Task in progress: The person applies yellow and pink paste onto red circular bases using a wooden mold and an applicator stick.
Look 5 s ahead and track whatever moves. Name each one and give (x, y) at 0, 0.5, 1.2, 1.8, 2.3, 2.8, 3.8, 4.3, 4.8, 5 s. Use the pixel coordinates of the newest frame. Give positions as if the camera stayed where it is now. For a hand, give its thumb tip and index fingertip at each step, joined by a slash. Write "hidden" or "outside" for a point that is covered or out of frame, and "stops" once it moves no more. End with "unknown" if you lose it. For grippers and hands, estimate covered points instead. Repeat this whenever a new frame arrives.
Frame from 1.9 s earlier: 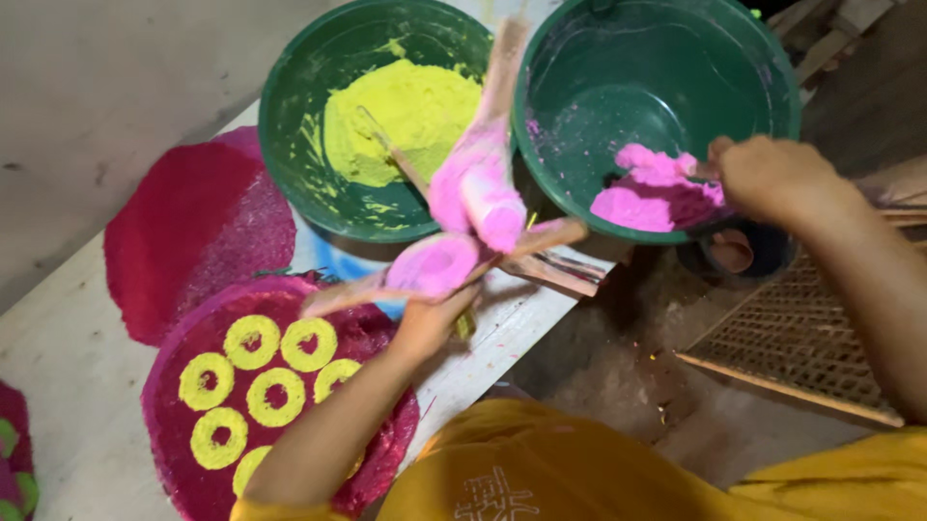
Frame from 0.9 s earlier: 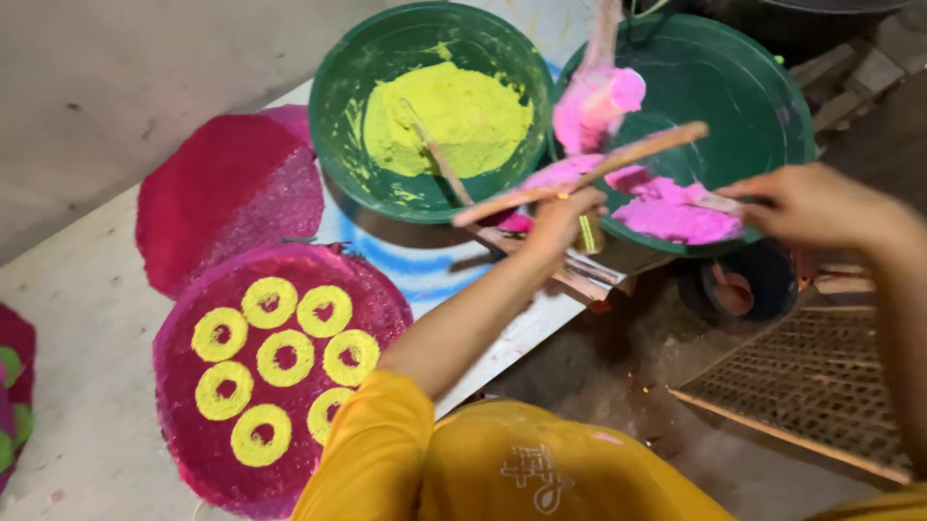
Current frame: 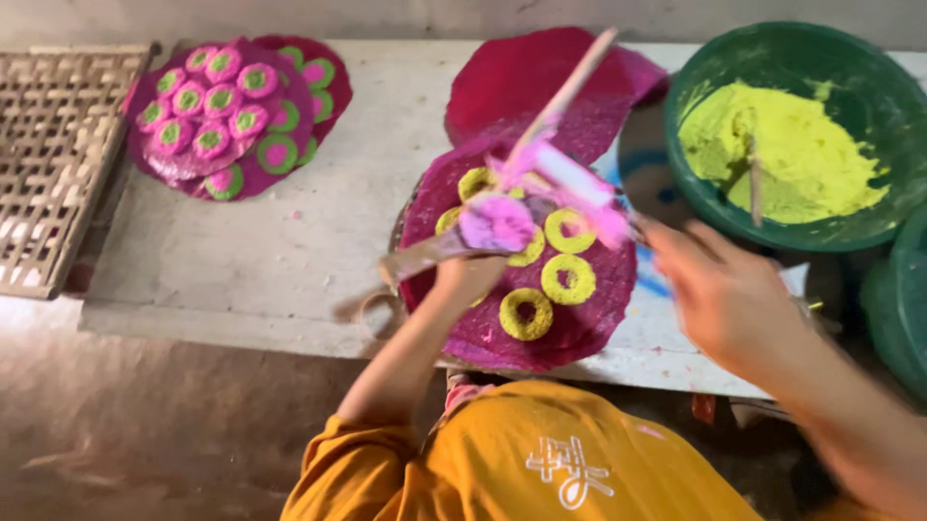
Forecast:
wooden press mold with pink paste: (514, 203) (464, 186) (438, 180) (412, 180) (418, 175) (426, 175) (460, 214) (439, 235) (375, 204) (370, 182)
applicator stick with pink paste: (623, 220) (551, 231) (488, 207) (471, 238) (473, 239) (486, 250) (508, 209) (475, 238) (424, 200) (400, 240)
left hand: (519, 233)/(517, 223) (474, 230)/(478, 213) (455, 223)/(453, 209) (425, 196)/(410, 167) (429, 187)/(408, 152) (434, 186)/(415, 141) (472, 226)/(467, 202) (441, 246)/(443, 234) (404, 227)/(395, 210) (407, 225)/(385, 194)
right hand: (660, 269)/(630, 218) (585, 265)/(568, 259) (527, 252)/(530, 241) (521, 276)/(508, 244) (526, 272)/(512, 242) (540, 275)/(525, 243) (541, 222)/(535, 211) (538, 257)/(518, 231) (488, 236)/(470, 203) (451, 273)/(433, 237)

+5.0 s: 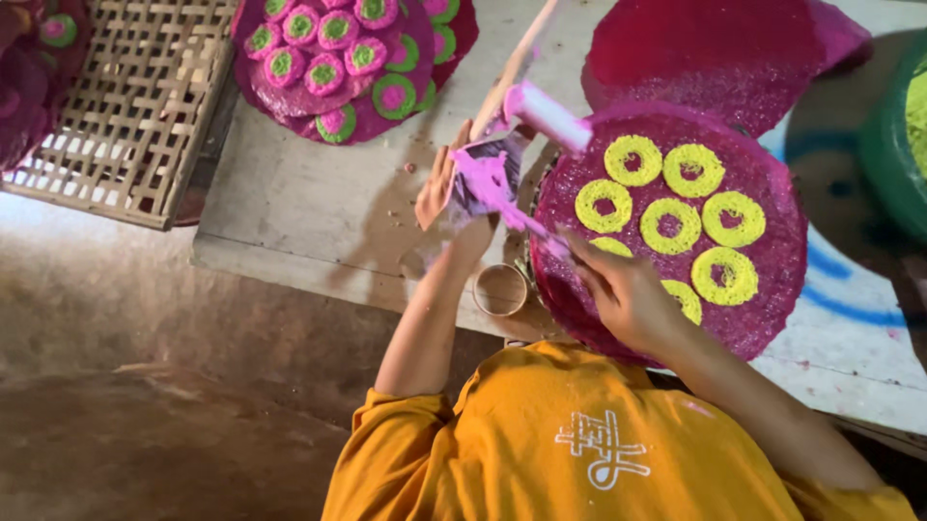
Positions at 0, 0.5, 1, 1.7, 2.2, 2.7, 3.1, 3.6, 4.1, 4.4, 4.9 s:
wooden press mold with pink paste: (490, 152) (551, 144) (584, 138) outside (795, 391) (664, 239) (649, 200) (635, 199) (633, 167) (626, 170) (709, 231)
applicator stick with pink paste: (543, 234) (582, 246) outside outside hidden hidden hidden hidden hidden hidden hidden
left hand: (526, 204)/(505, 167) (556, 175)/(522, 97) (591, 192)/(590, 168) (802, 391)/(829, 372) (769, 389)/(786, 340) (509, 241)/(558, 129) (496, 150)/(527, 142) (481, 141)/(523, 140) (488, 108)/(535, 113) (487, 106)/(534, 114) (573, 150)/(602, 153)
right hand: (585, 270)/(568, 228) (610, 290)/(605, 253) outside outside (824, 412)/(869, 362) (780, 247)/(705, 289) (728, 218)/(706, 252) (722, 225)/(719, 254) (708, 192)/(709, 231) (686, 194)/(688, 213) (802, 257)/(776, 303)

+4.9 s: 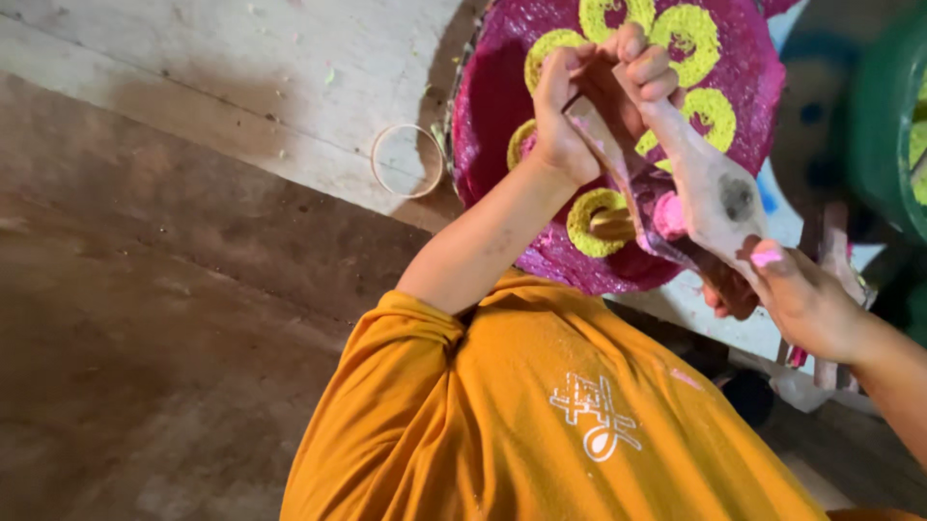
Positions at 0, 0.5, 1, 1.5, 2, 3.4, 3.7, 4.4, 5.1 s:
wooden press mold with pink paste: (695, 195) (682, 186) (752, 171) (722, 153) (692, 98) (721, 100) (706, 61) (668, 23) (636, 6)
left hand: (582, 43)/(619, 59) (575, 26)/(617, 56) (685, 3)/(704, 40) outside/(695, 25) outside outside unknown
right hand: (767, 243)/(711, 276) (733, 241)/(711, 274) (816, 222)/(770, 266) (782, 198)/(747, 233) (744, 148)/(721, 159) (785, 125)/(748, 171) (767, 93)/(748, 112) (732, 52)/(709, 108) (686, 50)/(671, 78)

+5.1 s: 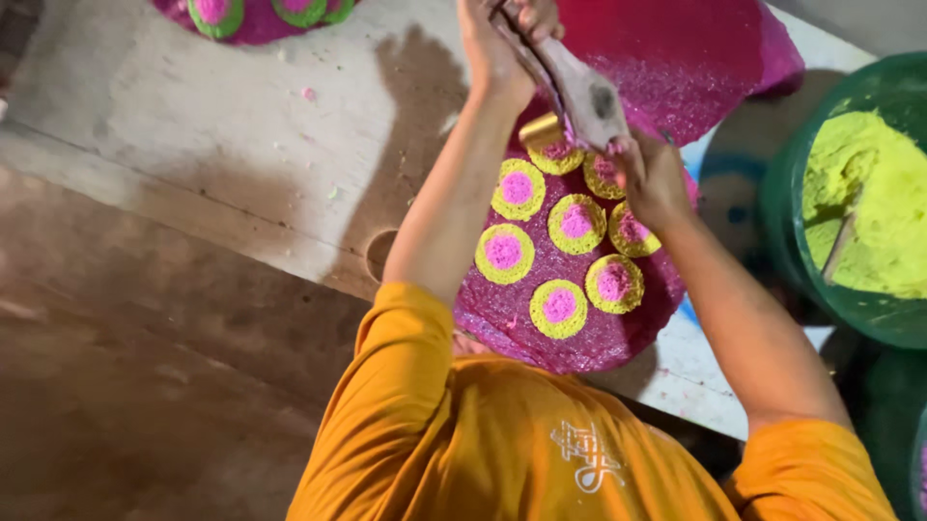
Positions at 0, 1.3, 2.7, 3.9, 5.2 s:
wooden press mold with pink paste: (582, 98) (768, 374) stops
red circular sheet with yellow paste rings: (575, 227) (598, 225) (225, 151) (164, 132) (164, 132)
thin white ring: (390, 256) (390, 256) (390, 256) hidden (422, 247)
left hand: outside/(517, 8) (468, 228)/(451, 207) (108, 205)/(70, 154) (491, 270)/(512, 248) (447, 287)/(447, 282)
right hand: (619, 136)/(614, 156) (712, 238)/(725, 228) (286, 49)/(289, 43) (698, 348)/(707, 339) unknown

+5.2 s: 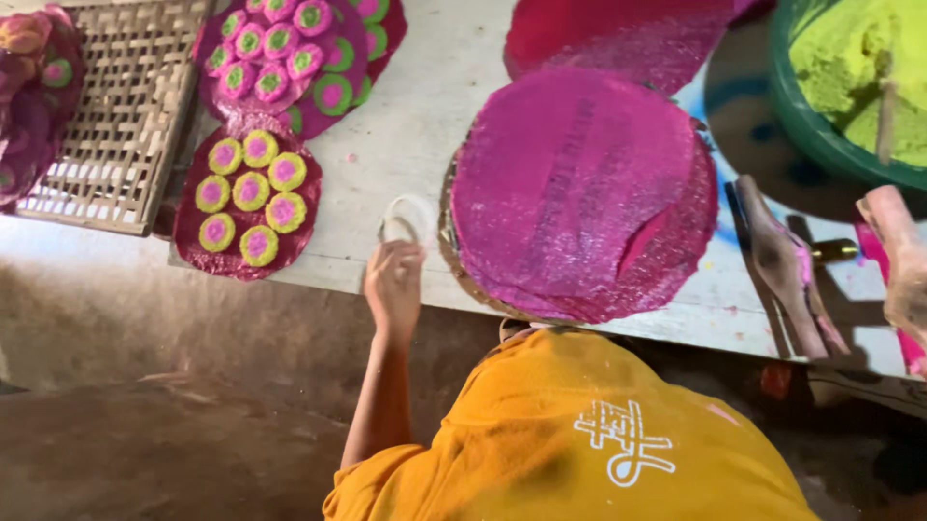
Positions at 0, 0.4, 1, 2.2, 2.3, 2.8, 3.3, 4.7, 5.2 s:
wooden press mold with yellow paste: hidden hidden (470, 361) (717, 230) (720, 229) (691, 120) (734, 42) (754, 41) (662, 52)
applicator stick with yellow paste: (886, 116) (886, 116) (886, 116) (886, 116) (886, 116) (912, 93) outside (844, 90) (921, 94)
thin white ring: (404, 232) (514, 243) (493, 245) stops
left hand: (423, 257)/(421, 252) (499, 265)/(506, 241) (415, 392)/(456, 367) (713, 300)/(719, 278) (717, 301)/(723, 280) (730, 183)/(728, 167) (785, 85)/(782, 76) (804, 84)/(801, 69) (732, 61)/(710, 26)

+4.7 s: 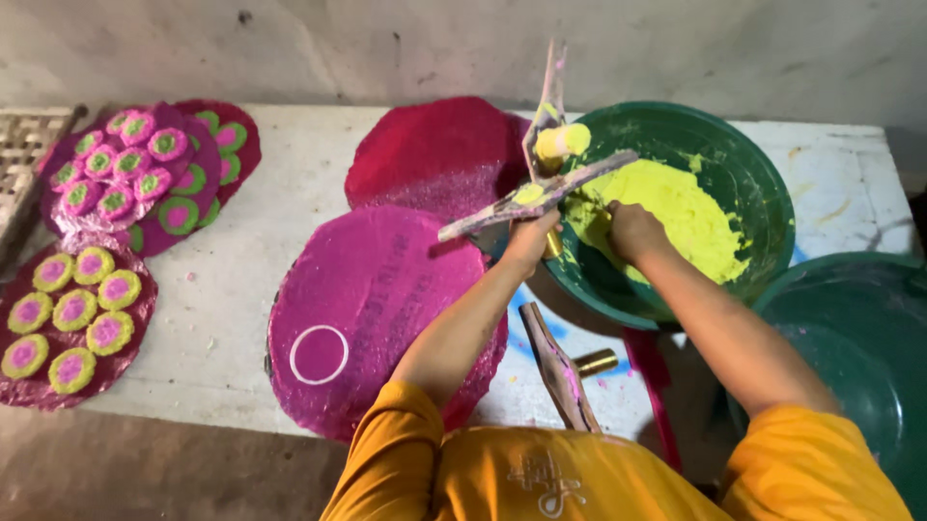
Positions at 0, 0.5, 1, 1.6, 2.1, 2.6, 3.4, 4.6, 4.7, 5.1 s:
wooden press mold with yellow paste: (542, 177) (440, 194) (376, 303) (261, 294) (258, 265) (308, 312) (263, 272) (295, 248) (277, 248) (397, 288)
applicator stick with yellow paste: (608, 214) (616, 230) (447, 294) (321, 322) (330, 301) (353, 311) (323, 272) (383, 288) (464, 232) (486, 285)
left hand: (557, 215)/(557, 203) (461, 206)/(445, 181) (403, 329)/(390, 294) (277, 312)/(249, 284) (266, 282)/(252, 252) (315, 319)/(308, 278) (288, 285)/(269, 256) (318, 257)/(295, 233) (300, 266)/(278, 241) (392, 356)/(406, 320)
right hand: (613, 236)/(607, 219) (653, 248)/(627, 240) (435, 327)/(423, 313) (328, 351)/(313, 322) (347, 329)/(342, 303) (321, 326)/(321, 316) (343, 300)/(339, 271) (420, 309)/(422, 285) (489, 278)/(490, 259) (426, 249)/(442, 191)

